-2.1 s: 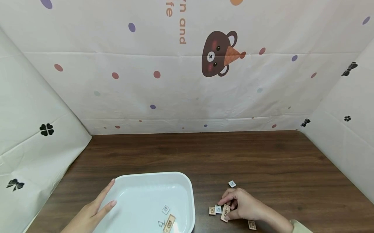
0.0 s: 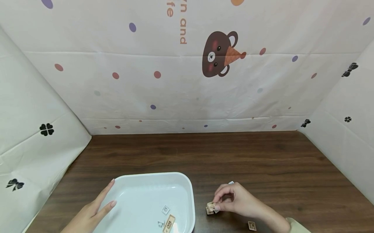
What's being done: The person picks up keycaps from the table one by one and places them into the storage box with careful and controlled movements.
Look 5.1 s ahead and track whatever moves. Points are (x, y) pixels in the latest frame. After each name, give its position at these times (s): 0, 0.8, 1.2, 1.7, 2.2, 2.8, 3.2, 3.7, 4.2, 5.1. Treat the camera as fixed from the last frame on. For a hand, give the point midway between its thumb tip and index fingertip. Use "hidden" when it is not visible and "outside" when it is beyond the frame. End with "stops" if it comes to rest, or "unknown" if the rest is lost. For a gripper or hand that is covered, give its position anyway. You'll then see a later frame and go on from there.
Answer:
long tan keycap: (213, 206) (196, 207) (184, 210) (176, 213) (179, 207) stops
right hand: (216, 209) (199, 209) (186, 212) (177, 211) (180, 203) (185, 203) (190, 204) (199, 202) (206, 198) (206, 209)

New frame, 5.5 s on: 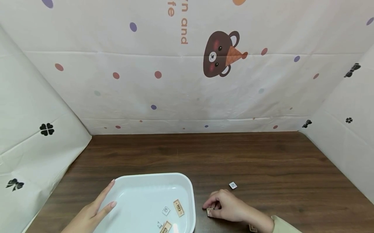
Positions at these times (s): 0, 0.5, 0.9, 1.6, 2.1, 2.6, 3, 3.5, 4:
small tan keycap: (210, 212) (207, 208) (205, 203) (192, 206) (184, 208) (177, 223) stops
right hand: (207, 215) (204, 210) (204, 204) (190, 207) (181, 210) (178, 209) (180, 208) (189, 208) (195, 207)

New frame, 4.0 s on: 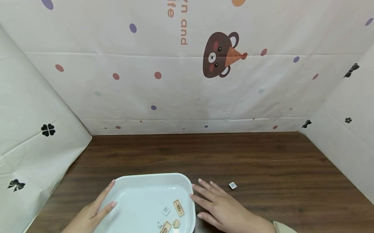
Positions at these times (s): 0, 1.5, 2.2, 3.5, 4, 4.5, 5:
small white keycap: (216, 215) (216, 215) (216, 213) (203, 206) (191, 204) (181, 207) (173, 211)
right hand: (195, 208) (212, 206) (213, 217) (202, 206) (189, 205) (178, 207) (170, 213)

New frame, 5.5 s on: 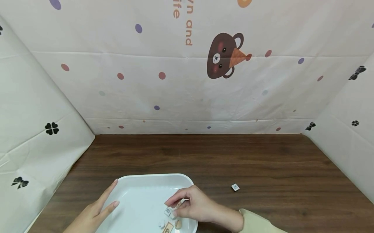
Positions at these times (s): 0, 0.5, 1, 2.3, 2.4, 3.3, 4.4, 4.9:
right hand: (170, 212) (170, 214) (175, 217) (210, 188) (213, 186) (232, 177) (233, 189) (230, 188)

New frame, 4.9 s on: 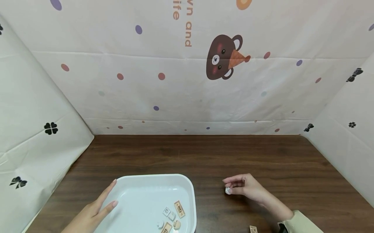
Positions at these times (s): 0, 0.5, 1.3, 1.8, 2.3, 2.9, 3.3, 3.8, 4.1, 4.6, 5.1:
small white keycap: (228, 190) (220, 190) (206, 192) (193, 197) (178, 202) (175, 198) (172, 195) (170, 192) stops
right hand: (228, 189) (221, 187) (206, 190) (190, 196) (175, 201) (169, 202) (165, 215) (172, 219) (178, 218) (190, 216) (210, 208)

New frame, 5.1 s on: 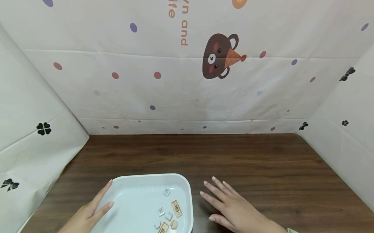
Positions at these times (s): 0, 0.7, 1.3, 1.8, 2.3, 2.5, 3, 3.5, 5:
small tan keycap: (250, 228) (250, 228) (249, 227) (247, 230) (239, 223) (235, 220) (225, 214) (211, 211) (174, 208)
right hand: (206, 207) (230, 203) (244, 224) (245, 231) (238, 222) (233, 219) (224, 212) (211, 209) (172, 207)

